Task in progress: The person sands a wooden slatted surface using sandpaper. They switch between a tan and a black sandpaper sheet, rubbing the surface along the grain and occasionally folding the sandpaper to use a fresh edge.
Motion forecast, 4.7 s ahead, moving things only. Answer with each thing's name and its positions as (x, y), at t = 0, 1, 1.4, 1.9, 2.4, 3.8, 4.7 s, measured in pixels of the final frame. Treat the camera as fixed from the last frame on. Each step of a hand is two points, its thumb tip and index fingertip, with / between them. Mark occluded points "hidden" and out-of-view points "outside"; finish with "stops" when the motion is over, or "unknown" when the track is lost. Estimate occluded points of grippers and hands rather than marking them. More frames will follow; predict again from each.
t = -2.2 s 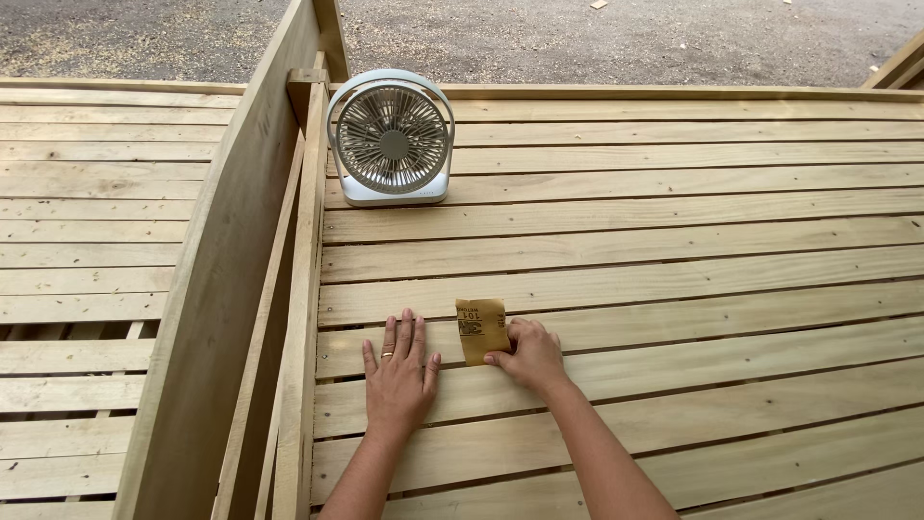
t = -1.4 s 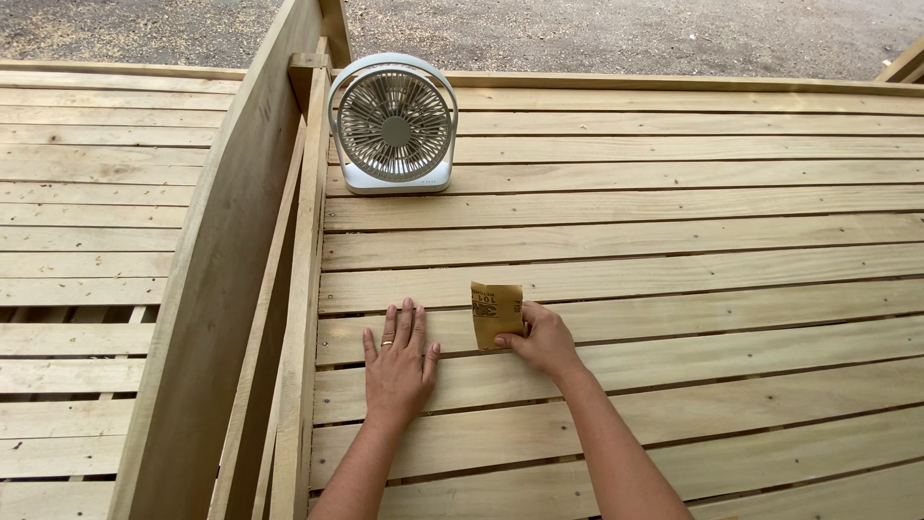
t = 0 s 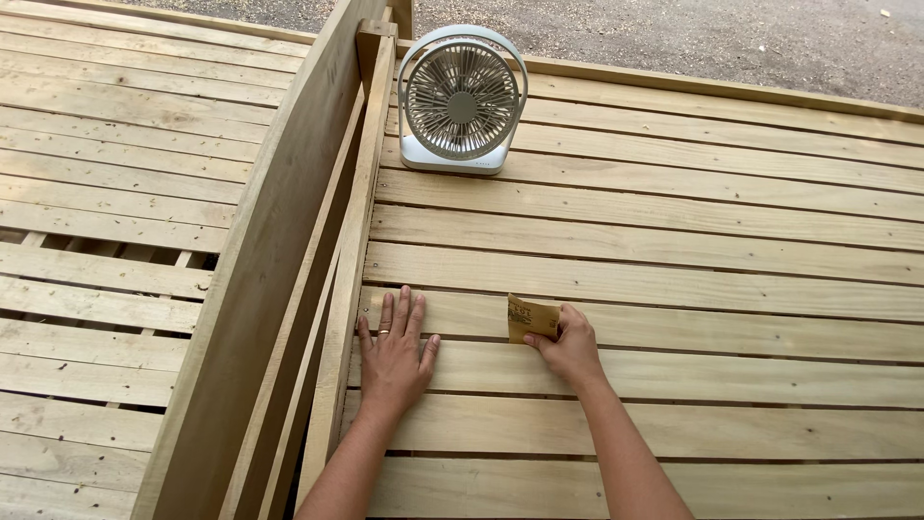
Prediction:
small sandpaper piece, tan back and black face: (533, 319) (558, 324) (532, 402) (525, 382) (442, 330) (527, 283) (478, 287)
left hand: (434, 336)/(418, 295) (437, 338)/(436, 303) (494, 373)/(505, 335) (484, 365)/(486, 327) (376, 327)/(360, 283) (419, 310)/(406, 263) (429, 313)/(412, 278)
right hand: (524, 336)/(533, 323) (550, 346)/(548, 327) (545, 421)/(543, 355) (545, 366)/(555, 340) (445, 367)/(455, 292) (526, 292)/(526, 279) (460, 303)/(466, 275)

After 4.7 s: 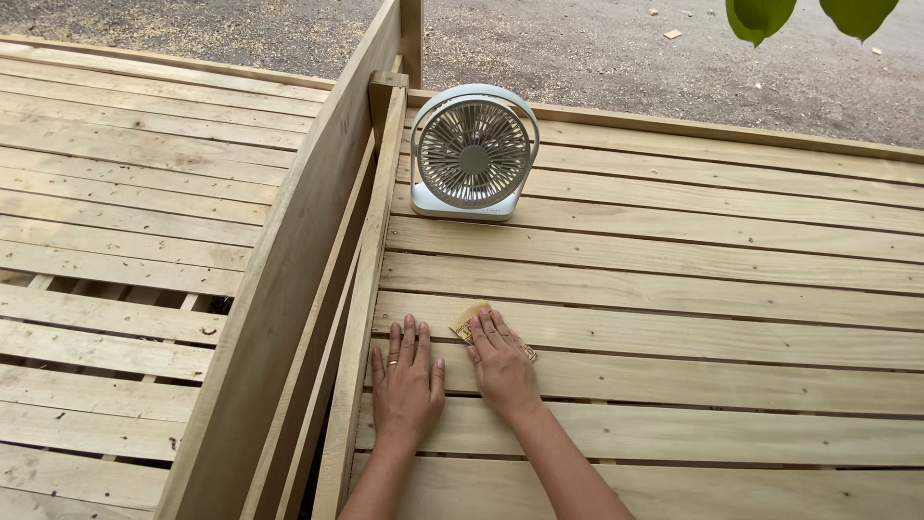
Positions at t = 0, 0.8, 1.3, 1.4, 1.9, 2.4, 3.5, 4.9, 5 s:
small sandpaper piece, tan back and black face: (488, 331) (480, 328) (472, 323) (466, 309) (470, 308) (479, 317) (481, 309) (513, 361) (514, 367)
left hand: (438, 360)/(421, 323) (416, 341)/(415, 342) (425, 342)/(419, 326) (433, 341)/(413, 311) (434, 344)/(413, 309) (430, 344)/(412, 312) (427, 341)/(410, 307) (435, 343)/(425, 313) (468, 358)/(460, 324)
right hand: (470, 348)/(476, 318) (463, 345)/(468, 315) (456, 343)/(461, 314) (449, 323)/(454, 297) (454, 322)/(459, 295) (462, 327)/(467, 299) (464, 321)/(470, 295) (523, 353)/(525, 363) (522, 360)/(527, 369)

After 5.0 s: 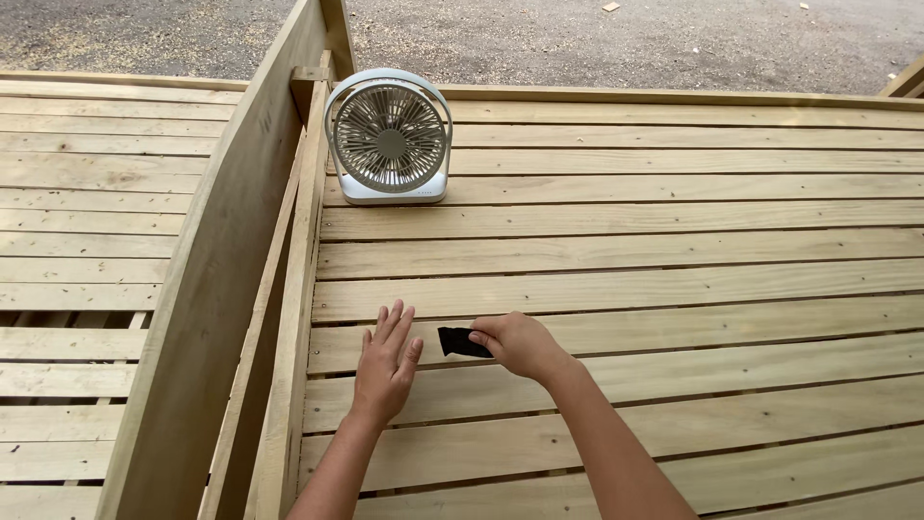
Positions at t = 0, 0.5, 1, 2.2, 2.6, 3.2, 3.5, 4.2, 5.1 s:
small sandpaper piece, tan back and black face: (465, 341) (473, 342) (467, 352) (452, 297) (450, 338) (444, 349) (457, 348) (423, 352) (475, 350)
left hand: (421, 338)/(411, 308) (424, 346)/(426, 318) (450, 351)/(447, 348) (428, 302)/(422, 298) (444, 338)/(433, 310) (392, 343)/(392, 329) (402, 360)/(393, 331) (371, 345)/(343, 303) (409, 364)/(395, 332)
right hand: (471, 333)/(479, 341) (492, 345)/(492, 339) (481, 352)/(492, 345) (479, 314)/(487, 262) (467, 398)/(439, 309) (471, 352)/(456, 351) (485, 346)/(469, 347) (443, 349)/(417, 347) (484, 349)/(470, 344)

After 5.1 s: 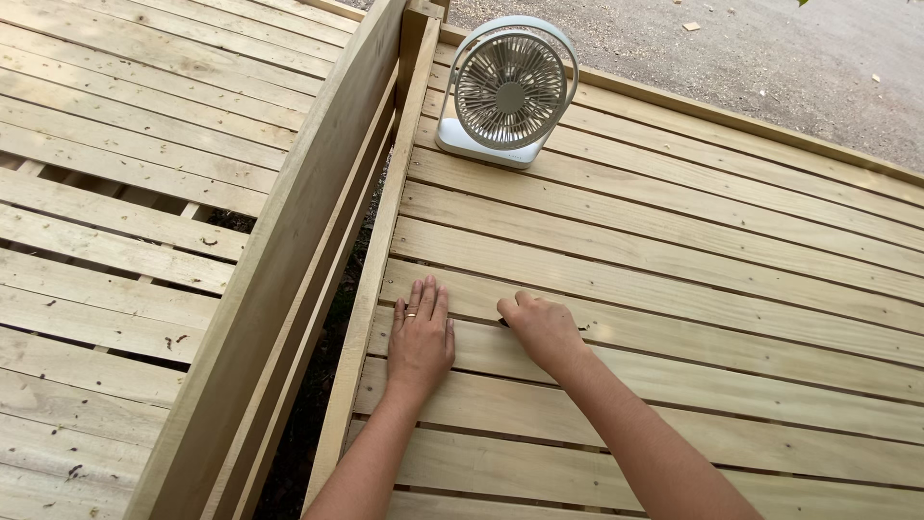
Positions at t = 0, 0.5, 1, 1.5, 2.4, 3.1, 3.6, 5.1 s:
small sandpaper piece, tan back and black face: (513, 322) (481, 322) (490, 323) (504, 327) (541, 327) (495, 362) (508, 315) (513, 329)
left hand: (447, 319)/(439, 286) (453, 319)/(444, 285) (455, 316)/(445, 282) (454, 317)/(444, 282) (455, 310)/(442, 277) (483, 347)/(453, 296) (494, 310)/(494, 320) (446, 322)/(447, 302)
right hand: (522, 324)/(510, 316) (503, 325)/(489, 323) (511, 324)/(494, 325) (512, 326)/(497, 329) (546, 311)/(546, 297) (485, 380)/(495, 339) (501, 327)/(506, 311) (528, 326)/(519, 328)

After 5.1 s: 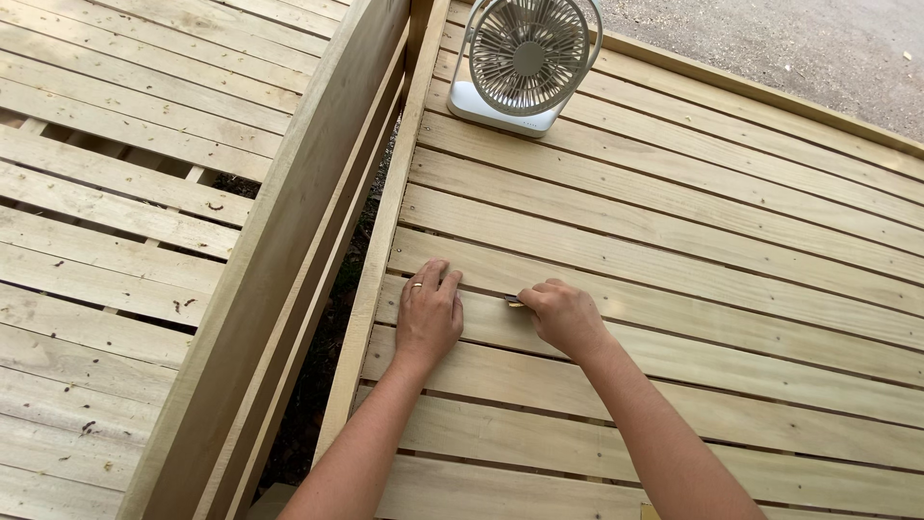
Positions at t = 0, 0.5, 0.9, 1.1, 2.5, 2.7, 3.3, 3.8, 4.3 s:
small sandpaper piece, tan back and black face: (520, 303) (521, 297) (522, 300) (488, 292) (505, 305) (504, 308) (507, 322) (494, 265) (435, 258)
left hand: (452, 294)/(454, 274) (450, 291)/(451, 255) (443, 294)/(450, 255) (440, 295)/(448, 255) (431, 299)/(427, 261) (427, 299)/(423, 263) (500, 315)/(495, 309) (486, 259)/(479, 260) (415, 253)/(425, 259)
right hand: (535, 300)/(526, 303) (528, 295)/(528, 296) (525, 294)/(524, 295) (501, 290)/(499, 289) (521, 311)/(510, 304) (522, 314)/(510, 308) (596, 295)/(584, 283) (586, 302)/(564, 283) (472, 276)/(454, 260)

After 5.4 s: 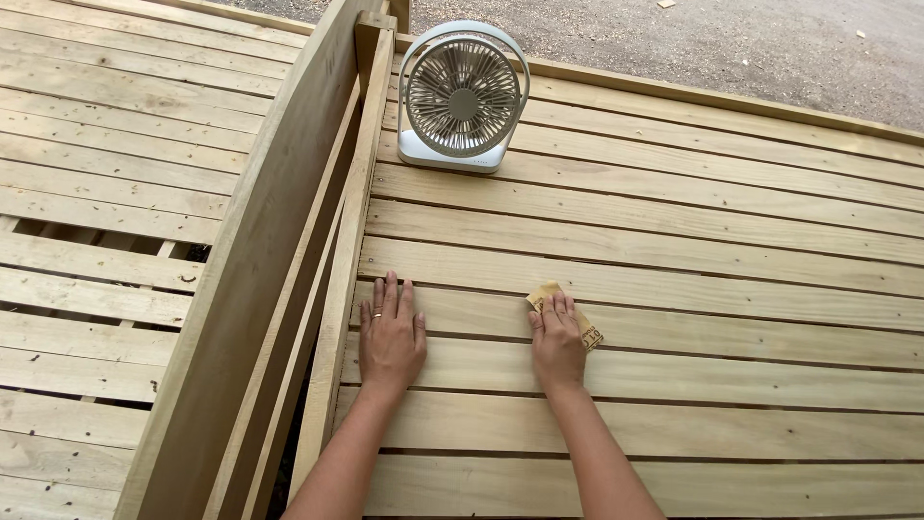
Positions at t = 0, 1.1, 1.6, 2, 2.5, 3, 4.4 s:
small sandpaper piece, tan back and black face: (564, 316) (557, 336) (474, 361) (550, 357) (563, 352) (472, 421) (433, 413)
left hand: (422, 310)/(407, 277) (397, 313)/(392, 275) (402, 365)/(383, 327) (392, 359)/(380, 327) (389, 357)/(378, 326) (393, 358)/(378, 326) (388, 350)/(375, 314)
right hand: (540, 312)/(549, 293) (556, 352)/(538, 327) (474, 380)/(449, 356) (530, 363)/(524, 343) (536, 357)/(532, 332) (468, 443)/(444, 414) (419, 437)/(401, 419)

